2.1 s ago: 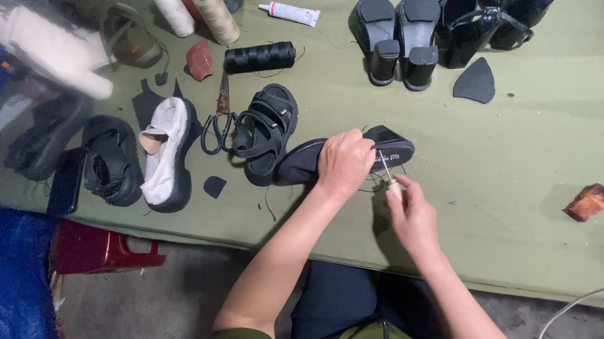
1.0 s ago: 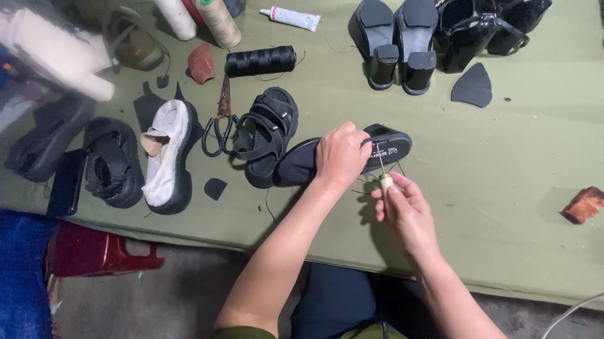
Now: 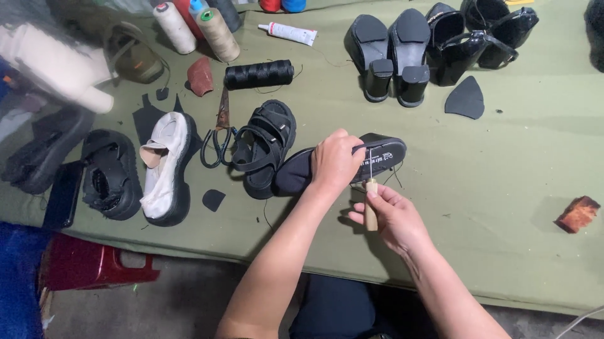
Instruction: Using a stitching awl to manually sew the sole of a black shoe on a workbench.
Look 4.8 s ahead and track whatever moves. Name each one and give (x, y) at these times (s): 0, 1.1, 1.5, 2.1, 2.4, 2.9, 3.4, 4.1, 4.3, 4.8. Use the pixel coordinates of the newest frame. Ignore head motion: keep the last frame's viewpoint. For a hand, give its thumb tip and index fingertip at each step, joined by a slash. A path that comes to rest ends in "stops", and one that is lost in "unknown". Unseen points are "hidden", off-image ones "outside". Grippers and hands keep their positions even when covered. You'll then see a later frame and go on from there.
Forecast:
black wedge shoe: (344, 165) (346, 165) (346, 165) (348, 169) (348, 169) (349, 169) (355, 171) (356, 182) stops
wooden-handled stitching awl: (371, 189) (370, 190) (383, 191) (391, 189) (392, 189) (395, 187) (413, 180) stops
strand of black thread: (394, 175) (394, 175) (394, 175) (394, 175) (394, 175) (394, 175) (394, 175) (394, 175) (372, 148) (371, 146)
left hand: (361, 150)/(361, 146) (362, 149)/(363, 146) (361, 152)/(363, 147) (362, 167)/(364, 158) (363, 165)/(368, 145) (357, 164)/(360, 161) (367, 175)/(369, 176) (354, 148)/(369, 140) (362, 151)/(381, 144) (357, 142)/(365, 140)
right hand: (369, 192)/(364, 189) (374, 192)/(358, 189) (385, 194)/(373, 189) (394, 193)/(390, 181) (396, 194)/(391, 182) (399, 193)/(393, 182) (401, 184)/(416, 167) (396, 184)/(417, 166) stops

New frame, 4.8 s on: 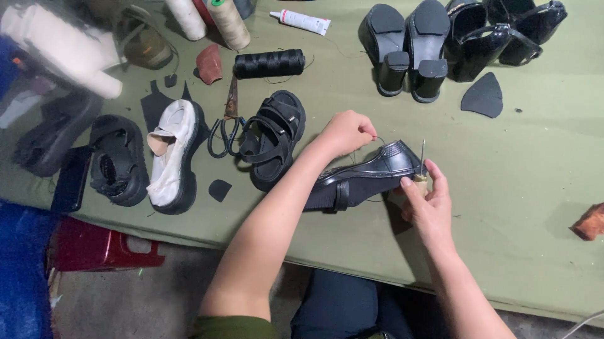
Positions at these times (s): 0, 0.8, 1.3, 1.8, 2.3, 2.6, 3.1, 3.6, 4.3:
black wedge shoe: (363, 179) (360, 179) (364, 174) (367, 181) (372, 184) (370, 190) (363, 186) stops
wooden-handled stitching awl: (420, 180) (420, 178) (430, 169) (434, 172) (433, 171) (434, 172) (437, 172) (438, 167) (439, 166)
strand of black thread: (382, 142) (367, 152) (389, 142) (398, 146) (403, 157) (387, 150) (363, 139) (363, 139) (377, 127)
left hand: (368, 137)/(377, 136) (350, 158)/(364, 146) (383, 142)/(403, 126) (387, 130)/(406, 137) (398, 130)/(398, 140) (394, 161)/(418, 161) (332, 146)/(345, 138) (351, 145)/(349, 135) (370, 127)/(369, 127)
right hand: (406, 179)/(428, 162) (404, 176)/(427, 160) (410, 167)/(424, 159) (413, 172)/(427, 163) (415, 172)/(427, 163) (414, 174)/(427, 163) (413, 178)/(426, 165) (416, 173)/(423, 161) (415, 173)/(424, 160)

